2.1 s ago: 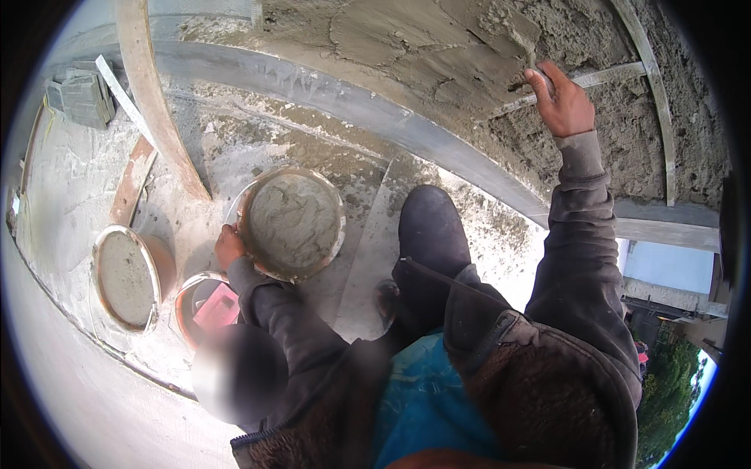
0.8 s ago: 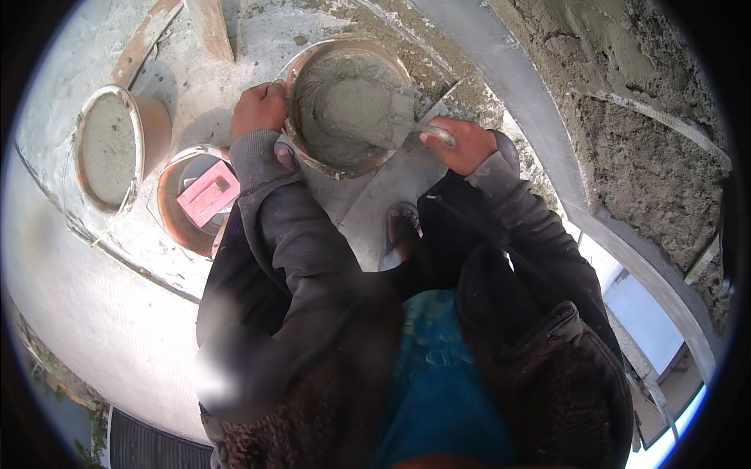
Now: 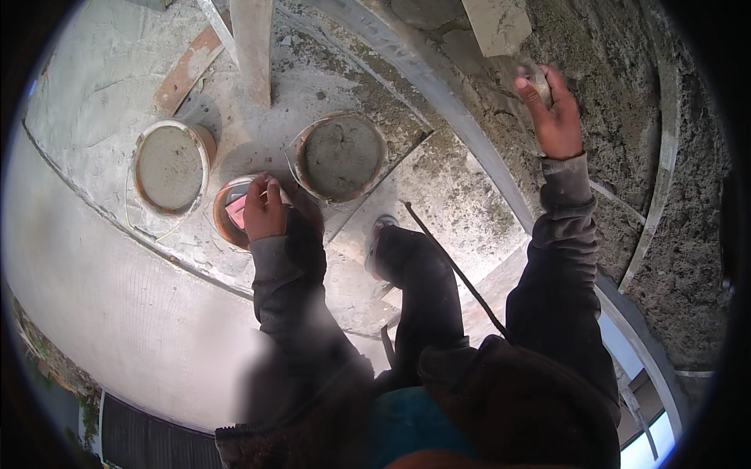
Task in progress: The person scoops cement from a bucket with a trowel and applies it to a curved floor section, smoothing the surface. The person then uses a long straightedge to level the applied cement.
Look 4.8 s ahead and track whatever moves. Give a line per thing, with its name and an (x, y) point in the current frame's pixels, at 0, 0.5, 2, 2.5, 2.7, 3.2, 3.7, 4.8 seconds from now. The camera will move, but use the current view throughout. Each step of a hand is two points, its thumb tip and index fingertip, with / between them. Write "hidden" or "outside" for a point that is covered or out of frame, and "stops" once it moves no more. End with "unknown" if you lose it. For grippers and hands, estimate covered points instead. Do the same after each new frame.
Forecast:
metal trowel with wooden handle: (507, 38) (413, 48) (410, 56) (425, 50) (418, 53) (403, 60) (434, 34) (428, 70)
left hand: (273, 182)/(266, 175) (268, 270)/(266, 265) (287, 263)/(289, 258) (288, 265)/(289, 260) (288, 265)/(289, 261) (288, 264)/(291, 260) (288, 264)/(289, 259) (282, 259)/(284, 256)
right hand: (505, 84)/(509, 75) (419, 69)/(430, 60) (410, 69)/(406, 81) (429, 80)/(442, 71) (422, 82)/(432, 72) (407, 83)/(419, 72) (432, 59)/(450, 53) (428, 93)/(440, 84)

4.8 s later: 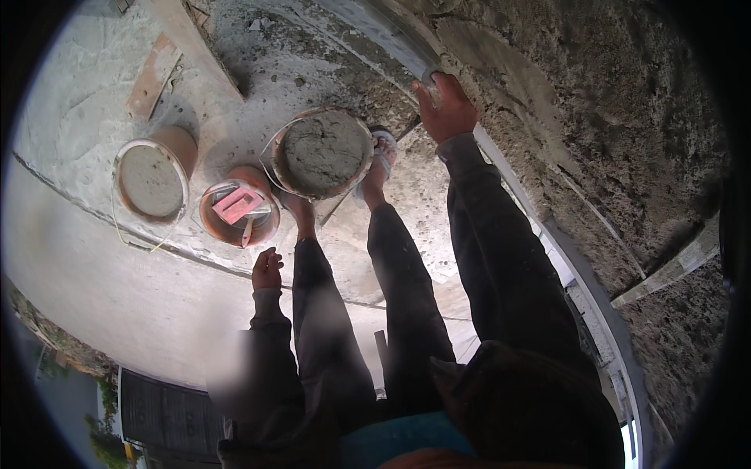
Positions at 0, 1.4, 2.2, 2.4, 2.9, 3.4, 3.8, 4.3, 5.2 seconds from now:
metal trowel with wooden handle: (420, 59) (421, 54) (402, 16) (415, 14) (489, 26) (435, 36) (529, 76) (342, 144) (362, 162)
orange bucket of dark cement: (322, 154) (322, 154) (322, 154) (322, 154) (322, 154) (322, 154) (322, 154) (322, 154) (341, 162)
left hand: (272, 254)/(275, 250) (274, 248)/(276, 242) (276, 247)/(279, 242) (276, 247)/(279, 242) (269, 253)/(271, 246) (277, 260)/(278, 253) (269, 245)/(271, 238) (273, 154)/(262, 144) (306, 177)/(303, 166)
right hand: (419, 87)/(435, 74) (418, 85)/(432, 76) (397, 45)/(412, 34) (416, 47)/(435, 35) (476, 62)/(492, 51) (446, 75)/(460, 64) (515, 119)/(532, 108) (361, 168)/(369, 156) (382, 192)/(391, 182)

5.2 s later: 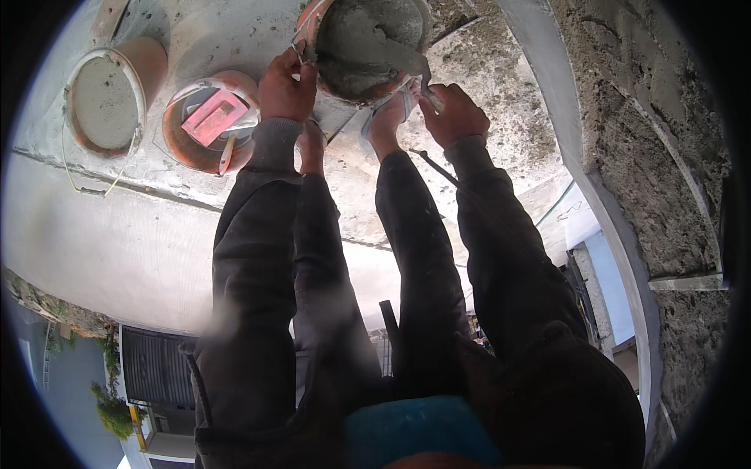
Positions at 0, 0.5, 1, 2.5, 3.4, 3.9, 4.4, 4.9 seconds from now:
metal trowel with wooden handle: (393, 56) (442, 63) (406, 45) hidden hidden (361, 43) (438, 53) (407, 47)
orange bucket of dark cement: (366, 45) (367, 48) (334, 38) (340, 34) (340, 34) (335, 38) (361, 48) (339, 37)
left hand: (311, 65)/(307, 53) (317, 66)/(312, 54) (265, 62)/(260, 51) (248, 187)/(247, 169) (235, 172)/(239, 160) (267, 42)/(257, 33) (301, 63)/(302, 39) (262, 59)/(251, 50)
right hand: (419, 97)/(430, 87) (457, 93)/(464, 86) (437, 83)/(448, 76) unknown

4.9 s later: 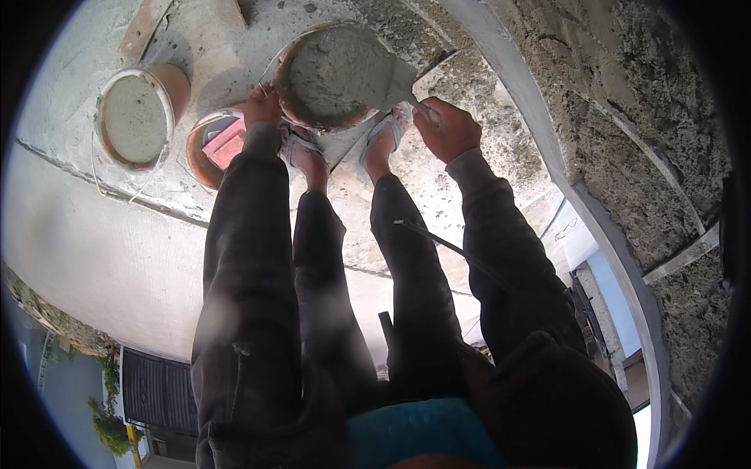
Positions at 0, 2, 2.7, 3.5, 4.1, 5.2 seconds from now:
metal trowel with wooden handle: (390, 82) hidden outside outside outside hidden
left hand: (272, 96)/(262, 88) (252, 202)/(248, 185) (246, 225)/(246, 209) (272, 222)/(271, 208) (267, 220)/(266, 206) (219, 223)/(217, 205)

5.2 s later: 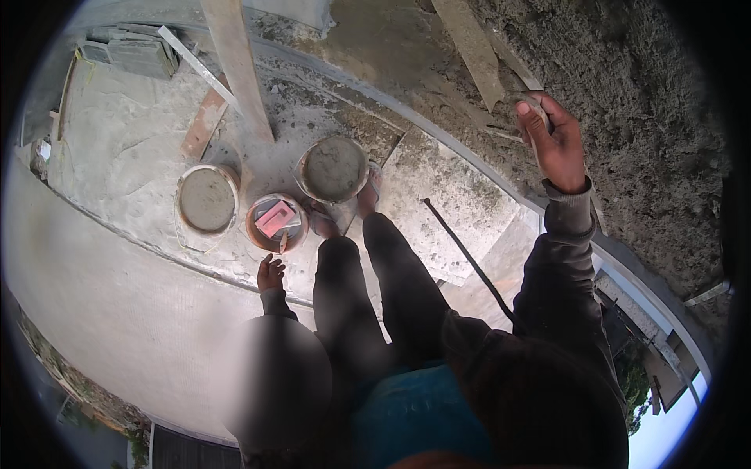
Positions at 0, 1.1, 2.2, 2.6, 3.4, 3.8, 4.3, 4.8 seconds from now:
metal trowel with wooden handle: (487, 70) (474, 42) (342, 177) (366, 176) (410, 194) (501, 123) (431, 98) (451, 94)
orange bucket of dark cement: (333, 169) (333, 169) (336, 171) (348, 171) (335, 168) stops
left hand: (274, 263)/(271, 253) (286, 251)/(283, 242) (308, 185)/(303, 174) (331, 187)/(325, 175) (275, 230)/(275, 222) (292, 249)/(289, 241) (312, 265)/(309, 259) (317, 257)/(313, 249)
right hand: (512, 112)/(512, 115) (478, 78)/(493, 67) (364, 189)/(366, 180) (380, 182)/(384, 173) (451, 201)/(452, 199) (513, 174)/(513, 167) (437, 124)/(442, 112) (453, 116)/(460, 104)

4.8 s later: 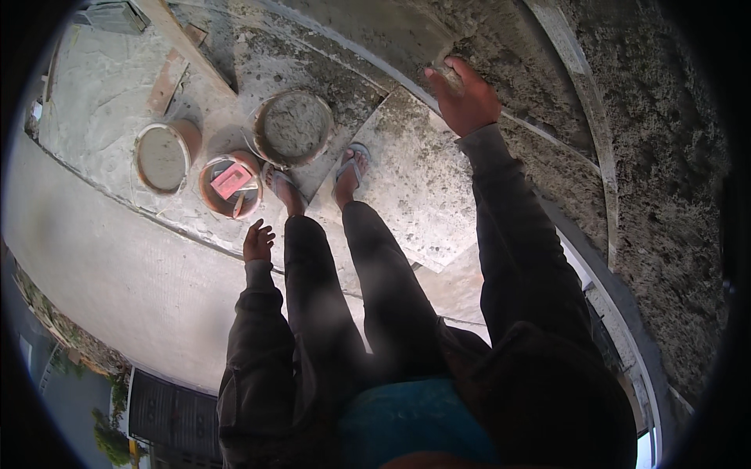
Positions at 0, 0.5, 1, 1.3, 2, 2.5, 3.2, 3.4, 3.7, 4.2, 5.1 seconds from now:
metal trowel with wooden handle: (429, 45) (454, 89) (459, 72) (527, 105) (305, 135) (330, 140) (340, 188) (413, 175) (551, 130) (473, 57) (465, 88)
left hand: (263, 229)/(261, 219) (267, 234)/(266, 224) (258, 233)/(256, 223) (254, 215)/(253, 206) (267, 145)/(264, 131) (289, 153)/(284, 133) (235, 198)/(232, 187) (228, 222)/(224, 211) (232, 233)/(226, 221) (235, 244)/(231, 234) (224, 235)/(220, 223)
right hand: (428, 75)/(444, 61) (456, 120)/(469, 109) (459, 100)/(473, 88) (510, 142)/(527, 133) (323, 154)/(330, 141) (343, 150)/(352, 141) (388, 220)/(398, 204) (481, 204)/(482, 205) (578, 242)/(592, 211) (478, 103)/(490, 80) (473, 131)/(487, 112)

